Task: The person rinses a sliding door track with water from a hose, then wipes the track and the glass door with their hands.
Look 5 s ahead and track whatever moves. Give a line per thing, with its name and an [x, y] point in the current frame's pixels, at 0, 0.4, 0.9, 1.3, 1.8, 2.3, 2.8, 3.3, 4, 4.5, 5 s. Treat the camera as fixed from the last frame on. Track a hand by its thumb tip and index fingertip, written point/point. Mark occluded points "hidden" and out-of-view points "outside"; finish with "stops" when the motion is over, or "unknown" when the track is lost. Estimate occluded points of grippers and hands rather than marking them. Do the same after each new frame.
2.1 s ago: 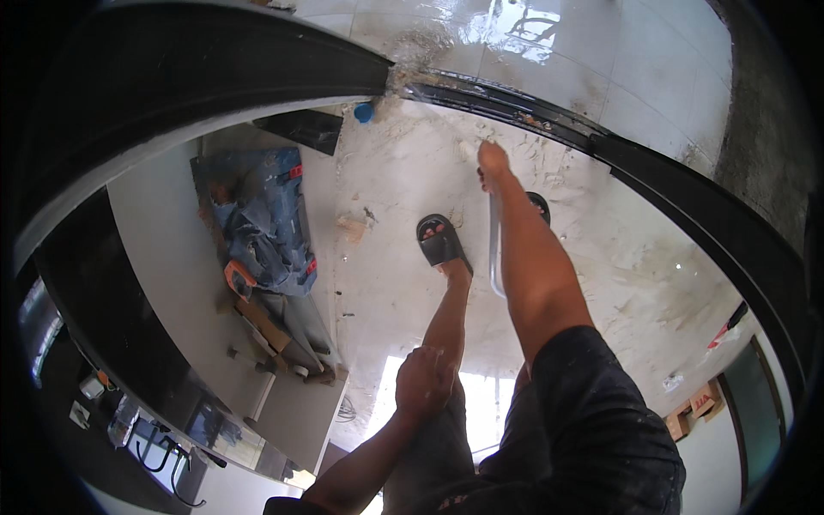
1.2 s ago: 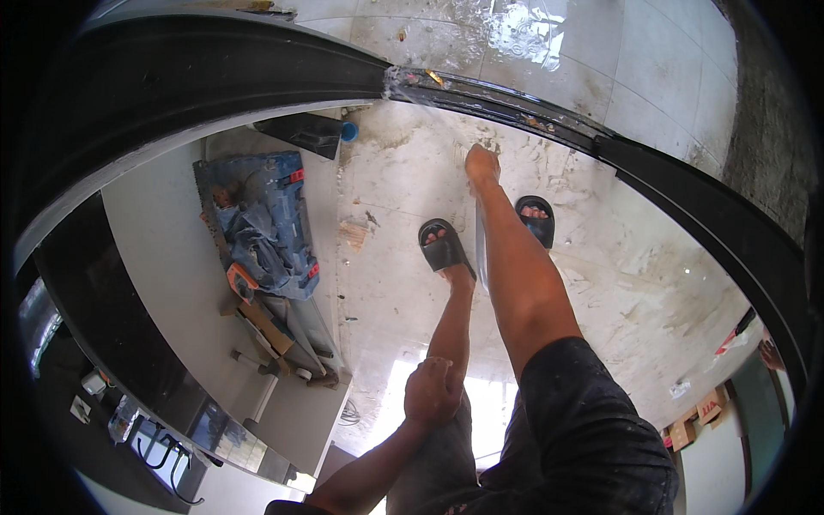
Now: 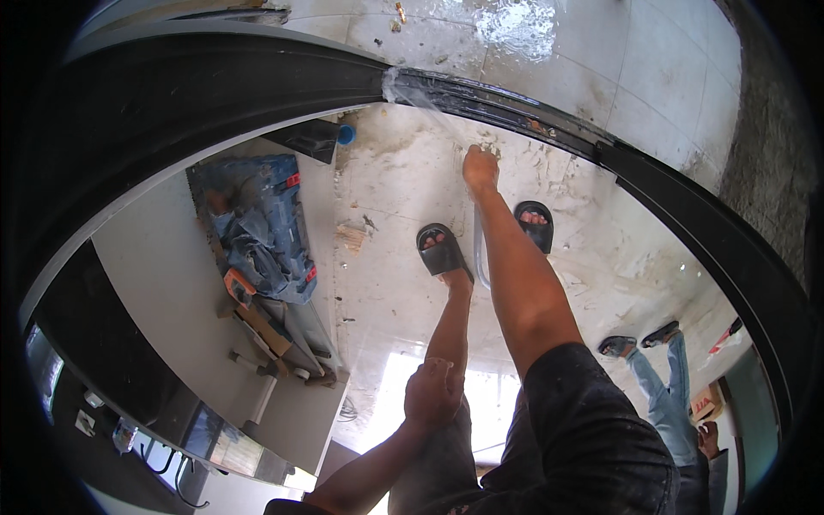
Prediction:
translucent grey water hose: [478, 247] [475, 251] [517, 258] [508, 253] [522, 237] [524, 237] [503, 241] [501, 218] [511, 228] [500, 216] [483, 231]
right hand: [473, 154]/[471, 156] [488, 163]/[484, 169] [573, 184]/[565, 190] [552, 172]/[545, 173] [589, 171]/[584, 170] [579, 157]/[576, 161] [504, 147]/[499, 152] [483, 119]/[486, 133] [515, 141]/[519, 150] [488, 127]/[495, 139] [481, 145]/[479, 158]

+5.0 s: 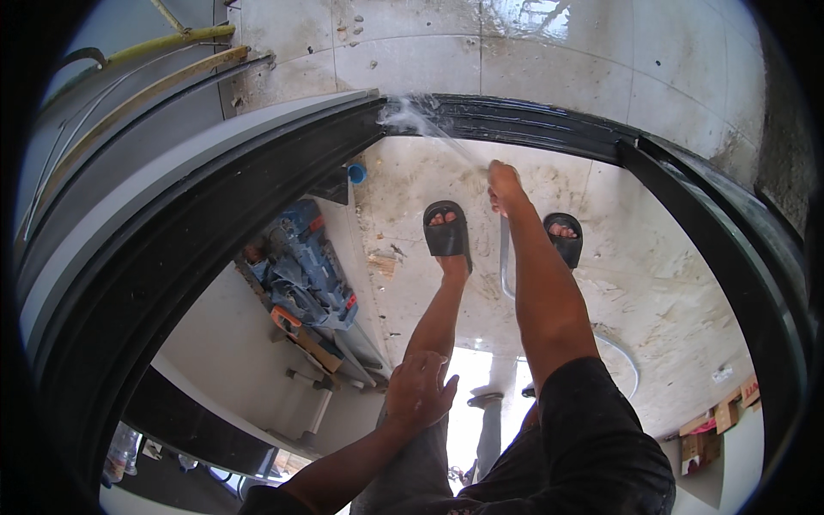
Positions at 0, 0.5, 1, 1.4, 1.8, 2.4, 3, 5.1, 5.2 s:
translucent grey water hose: [503, 257] [560, 258] [511, 248] [499, 242] [518, 258] [501, 242] [515, 249] [467, 190] [466, 190]
left hand: [454, 379]/[443, 362] [451, 379]/[440, 364] [455, 378]/[444, 362] [452, 379]/[443, 363] [453, 377]/[442, 360] [452, 377]/[439, 358] [443, 293]/[426, 279] [461, 122]/[444, 86] [474, 139]/[459, 99]
right hand: [492, 167]/[492, 181] [591, 153]/[589, 171] [492, 155]/[491, 171] [481, 157]/[487, 170] [527, 168]/[528, 181] [483, 153]/[488, 164] [529, 159]/[527, 174] [407, 59]/[410, 67] [408, 61]/[411, 69]

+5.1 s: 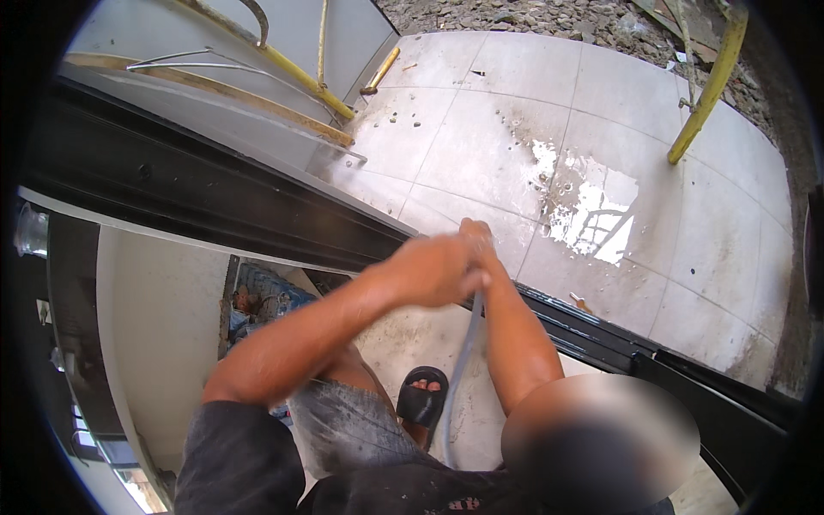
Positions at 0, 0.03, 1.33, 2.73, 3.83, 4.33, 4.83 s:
translucent grey water hose: [458, 371] [458, 371] [467, 295] [467, 294] [474, 302] [478, 298] [454, 402]
left hand: [479, 279]/[478, 242] [484, 296]/[486, 256] [510, 355]/[522, 305] [513, 362]/[528, 315] [512, 374]/[528, 329] [509, 376]/[524, 332] [507, 366]/[521, 330]
right hand: [461, 223]/[461, 233] [461, 225]/[461, 235] [478, 223]/[472, 234] [492, 225]/[484, 235] [497, 231]/[489, 242] [508, 232]/[496, 242] [539, 235]/[524, 240]

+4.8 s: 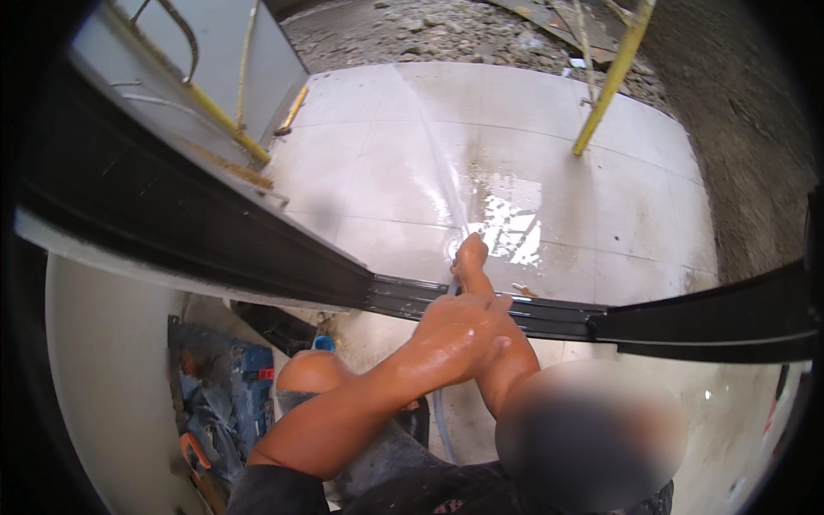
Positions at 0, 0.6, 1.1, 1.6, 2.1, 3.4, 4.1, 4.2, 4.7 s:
translucent grey water hose: [439, 412] [501, 385] [483, 377] [449, 377] [445, 371] [527, 355] [529, 360] [526, 358] [545, 359]
left hand: [502, 341]/[504, 306] [498, 324]/[497, 285] [503, 323]/[502, 283] [489, 330]/[485, 292] [497, 330]/[498, 295] [501, 317]/[506, 282] stops
right hand: [477, 237]/[464, 245] [539, 283]/[542, 289] [541, 280]/[535, 289] [516, 268]/[502, 274] [522, 274]/[506, 275] [598, 308]/[602, 300] [607, 295]/[608, 291] [604, 293]/[605, 289] [610, 299]/[616, 289]

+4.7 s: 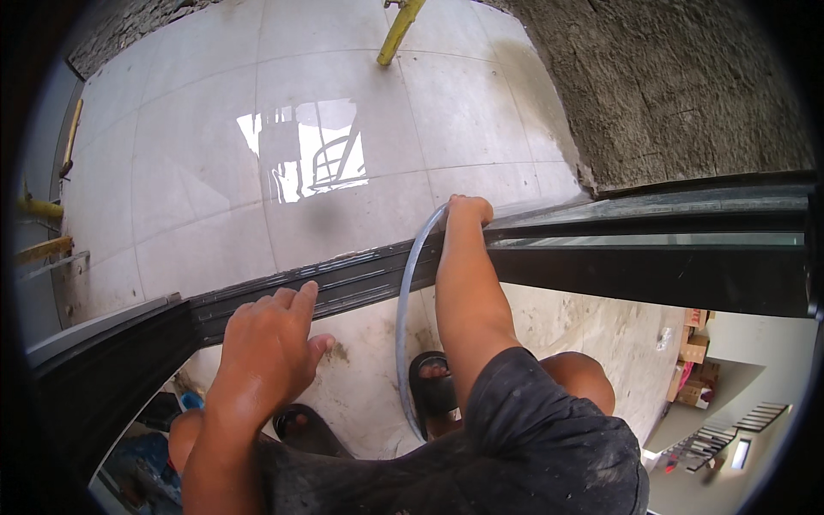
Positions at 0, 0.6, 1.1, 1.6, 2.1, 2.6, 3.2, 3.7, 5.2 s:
translucent grey water hose: [403, 306] [409, 278] [414, 257] [457, 227] [457, 220] [466, 219] [469, 224] [473, 222] [455, 207]
left hand: [321, 341]/[307, 290] [582, 247]/[585, 193] [514, 235]/[516, 204] [462, 216]/[459, 191] [469, 211]/[464, 191] [459, 195]/[457, 171] [455, 197]/[447, 175] [462, 201]/[455, 179] [463, 207]/[455, 184]
right hand: [453, 221]/[457, 206] [436, 216]/[436, 209] [477, 227]/[478, 223] [477, 214]/[479, 211] [476, 211]/[477, 209] [479, 211]/[481, 211] [489, 202]/[491, 206] [509, 197]/[503, 194] [489, 171]/[485, 171]

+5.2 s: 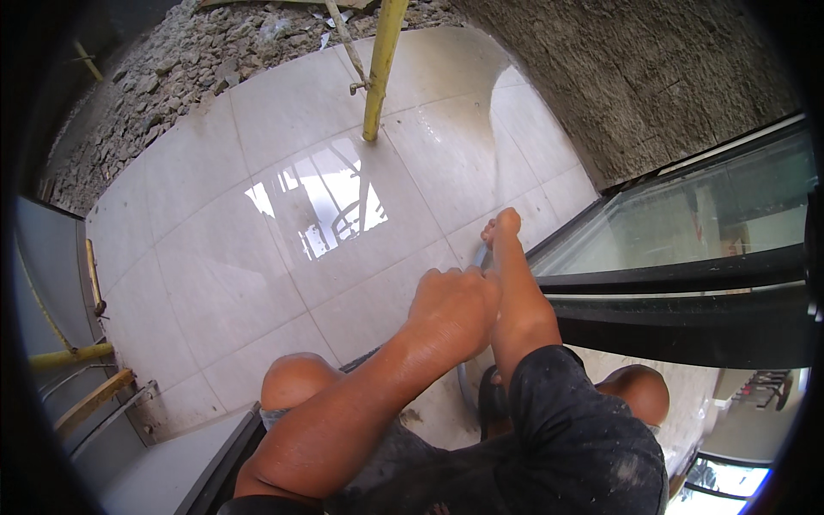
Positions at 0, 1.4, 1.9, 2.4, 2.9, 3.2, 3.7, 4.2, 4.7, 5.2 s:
translucent grey water hose: [480, 257] [455, 259] [419, 399] [430, 392] [440, 326] [460, 353] [531, 311] hidden hidden hidden
left hand: [488, 313]/[477, 292] [484, 312]/[474, 290] [473, 308]/[466, 285] [463, 311]/[458, 287] [451, 298]/[442, 274] [485, 297]/[475, 306] [521, 347]/[512, 372] [767, 243]/[730, 259] unknown
right hand: [502, 214]/[498, 216] [467, 204]/[461, 213] [454, 251]/[444, 255] [501, 262]/[493, 256] [517, 237]/[499, 241] [536, 248]/[516, 253] [504, 422]/[494, 415] unknown

